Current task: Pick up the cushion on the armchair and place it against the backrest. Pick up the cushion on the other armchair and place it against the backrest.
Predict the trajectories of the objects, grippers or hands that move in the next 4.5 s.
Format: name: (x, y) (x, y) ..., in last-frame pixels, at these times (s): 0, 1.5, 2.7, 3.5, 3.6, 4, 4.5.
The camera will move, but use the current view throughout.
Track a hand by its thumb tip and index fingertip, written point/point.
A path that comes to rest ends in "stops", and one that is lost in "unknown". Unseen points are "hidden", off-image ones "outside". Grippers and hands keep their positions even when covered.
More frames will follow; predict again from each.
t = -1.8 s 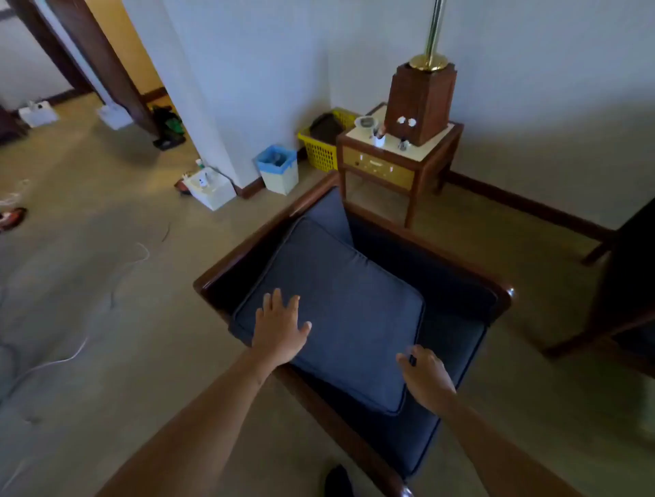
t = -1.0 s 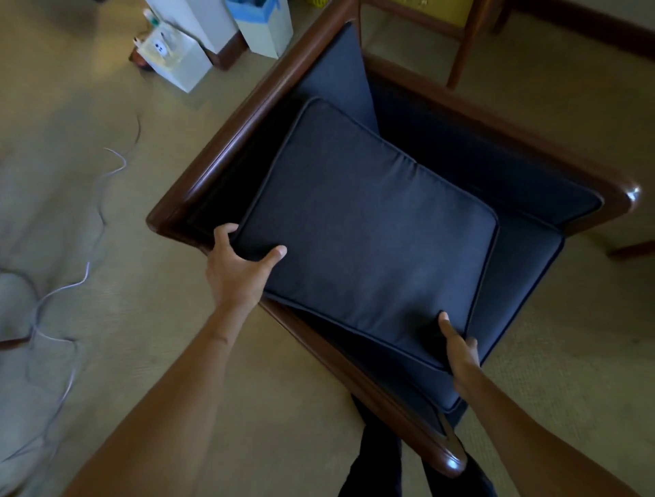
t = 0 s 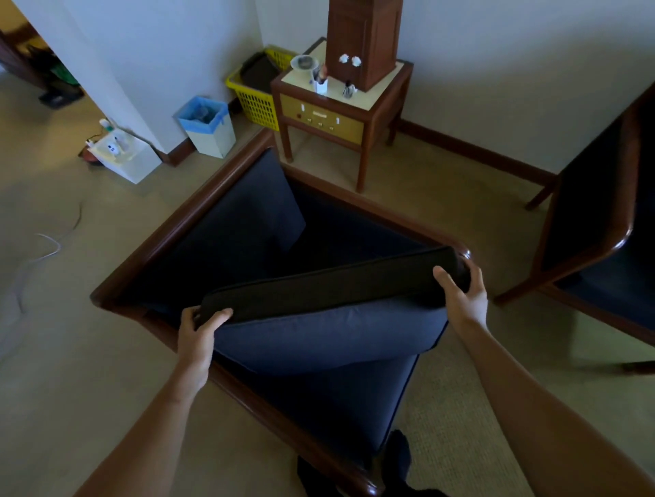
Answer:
dark navy armchair cushion: (333, 316) (239, 221) (252, 213) hidden hidden hidden hidden
left hand: (229, 307)/(215, 306) (151, 293)/(144, 301) (331, 168)/(309, 154) outside outside outside outside
right hand: (438, 268)/(456, 258) (275, 146)/(285, 142) (399, 150)/(399, 135) outside outside outside outside

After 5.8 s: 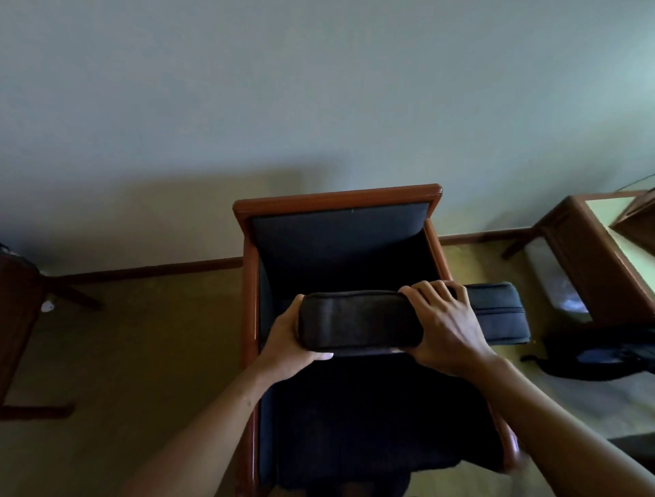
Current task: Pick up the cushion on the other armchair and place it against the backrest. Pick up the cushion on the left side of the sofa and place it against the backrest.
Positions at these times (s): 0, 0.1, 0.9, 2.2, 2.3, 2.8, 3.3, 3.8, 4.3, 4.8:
dark navy armchair cushion: (394, 328) (407, 321) (352, 326) (354, 285) (354, 273) (348, 239) (349, 248) (359, 254) (359, 254) hidden
left hand: (331, 356)/(320, 312) (350, 346)/(337, 303) (432, 350)/(432, 302) (271, 260)/(261, 258) (269, 248)/(259, 247) (273, 214)/(265, 215) (272, 222)/(254, 221) (419, 266)/(413, 233) outside outside
right hand: (392, 349)/(401, 294) (413, 344)/(426, 288) (459, 352)/(462, 309) (448, 246)/(455, 249) (444, 229)/(451, 229) (424, 195)/(428, 196) (420, 207)/(427, 207) (491, 273)/(506, 256) outside outside

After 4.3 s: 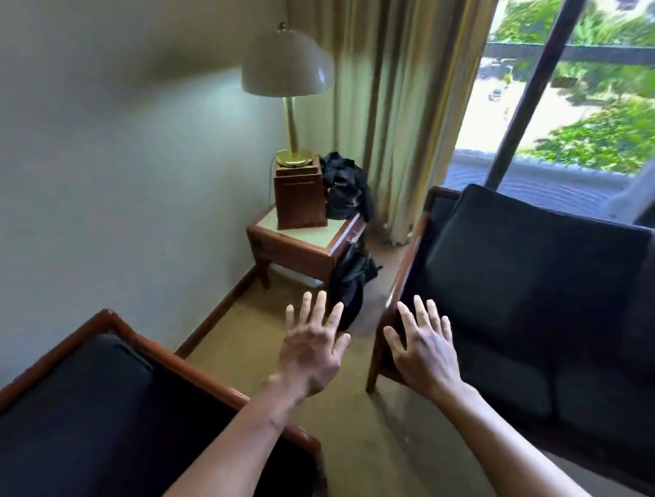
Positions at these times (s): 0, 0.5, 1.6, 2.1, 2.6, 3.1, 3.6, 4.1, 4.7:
dark piped sofa cushion: (491, 261) (491, 261) (490, 251) (505, 251) (555, 261) (599, 299) (614, 330) (554, 309) (560, 292)
left hand: (347, 331)/(340, 297) (518, 282)/(505, 258) (479, 192)/(459, 197) (491, 215)/(468, 208) (525, 240)/(518, 210) (611, 302)/(602, 262) (590, 316)/(590, 292) (534, 304)/(532, 270) (498, 251)/(478, 249)
right hand: (387, 328)/(401, 301) (557, 300)/(565, 283) (531, 209)/(536, 212) (545, 211)/(554, 219) (550, 224)/(555, 197) outside outside outside outside

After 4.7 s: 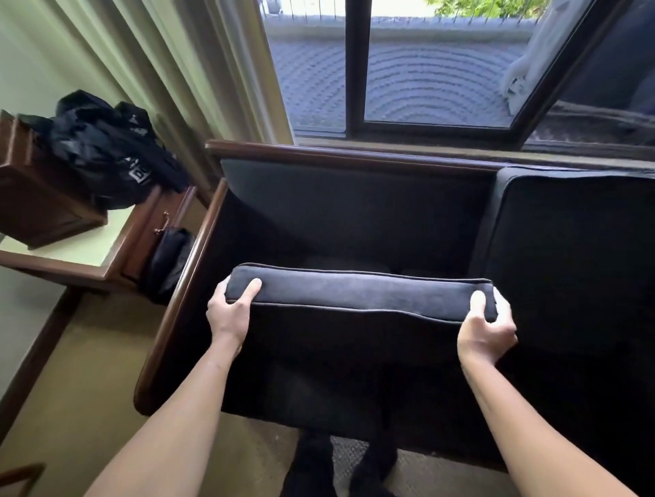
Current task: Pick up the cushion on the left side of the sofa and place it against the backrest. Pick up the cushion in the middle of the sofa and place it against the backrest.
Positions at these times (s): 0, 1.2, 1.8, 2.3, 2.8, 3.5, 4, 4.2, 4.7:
dark piped sofa cushion: (360, 313) (315, 202) (307, 210) stops
dark piped sofa cushion: (573, 261) (573, 261) (573, 261) (573, 261) (536, 271) (546, 290) (425, 324) (416, 333) (460, 333)
left hand: (258, 281)/(240, 276) (240, 161)/(221, 154) (298, 174)/(291, 159) (511, 212)/(487, 189) (556, 207)/(506, 186) (536, 301)/(495, 257) (584, 354)/(554, 285) (591, 362)/(563, 300) (456, 347)/(433, 310)
right hand: (484, 295)/(493, 288) (391, 175)/(403, 172) (426, 185)/(439, 181) (622, 218)/(631, 212) outside outside (603, 328)/(576, 333) (603, 312)/(565, 312) (628, 305)/(625, 305)

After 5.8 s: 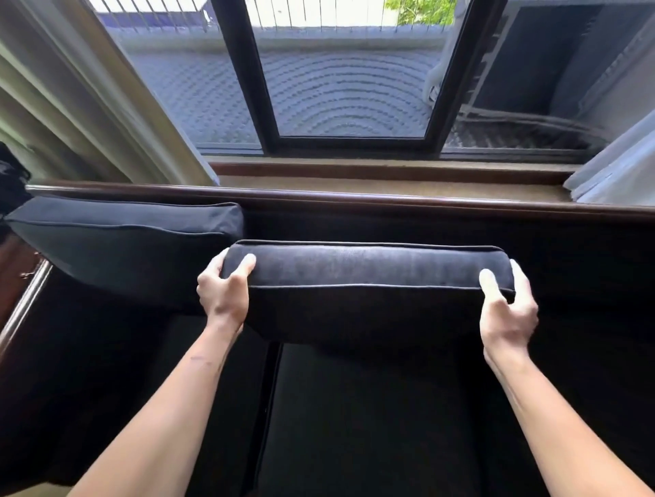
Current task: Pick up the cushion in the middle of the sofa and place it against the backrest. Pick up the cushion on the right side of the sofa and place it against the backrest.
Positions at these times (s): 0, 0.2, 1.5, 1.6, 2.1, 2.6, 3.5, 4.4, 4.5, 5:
dark piped sofa cushion: (366, 292) (369, 271) (330, 266) stops
dark piped sofa cushion: (585, 397) (585, 397) (585, 397) (585, 397) (585, 397) (581, 403) (597, 440) outside outside outside
left hand: (249, 254)/(236, 247) (265, 226)/(249, 220) (454, 336)/(443, 307) (489, 355)/(475, 327) (548, 392)/(514, 377) (524, 355)/(478, 351) (528, 381)/(478, 371) (511, 388)/(519, 383) (524, 399)/(522, 390) (530, 495)/(504, 403)
right hand: (490, 271)/(513, 258) (483, 250)/(506, 241) (533, 375)/(554, 360) (571, 393)/(587, 379) outside outside outside outside outside (591, 475)/(582, 387)

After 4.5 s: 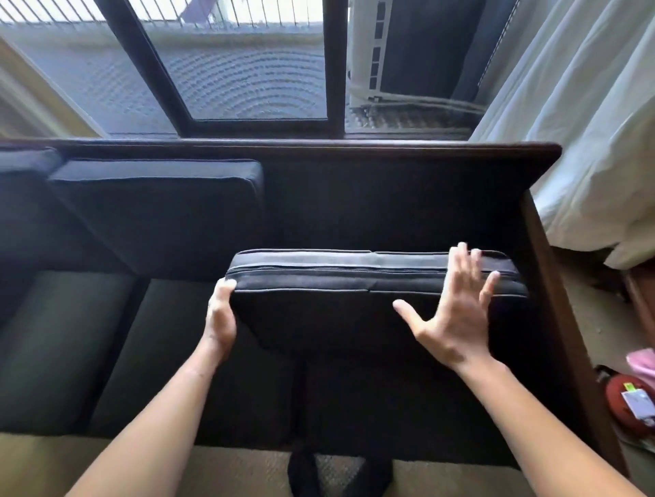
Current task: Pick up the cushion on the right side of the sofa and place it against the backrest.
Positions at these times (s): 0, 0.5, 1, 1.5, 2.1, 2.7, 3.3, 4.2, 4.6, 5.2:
dark piped sofa cushion: (374, 302) (372, 321) (355, 325) (268, 299) (279, 284) (324, 292) (328, 302) (367, 282) (374, 262) (425, 196)
left hand: (234, 278)/(251, 278) (221, 350)/(237, 290) (242, 351)/(239, 290) (349, 325)/(360, 249) (174, 325)/(176, 223) (240, 340)/(240, 304) (382, 294)/(384, 259) (257, 261)/(222, 255) (262, 235)/(250, 234) (324, 154)/(307, 158)
right hand: (397, 302)/(457, 250) (289, 339)/(300, 274) (301, 352)/(316, 283) (376, 347)/(393, 250) (238, 322)/(269, 217) (241, 311)/(260, 239) (440, 307)/(461, 241) (486, 257)/(498, 254) (494, 239)/(503, 239) (546, 166)/(558, 167)

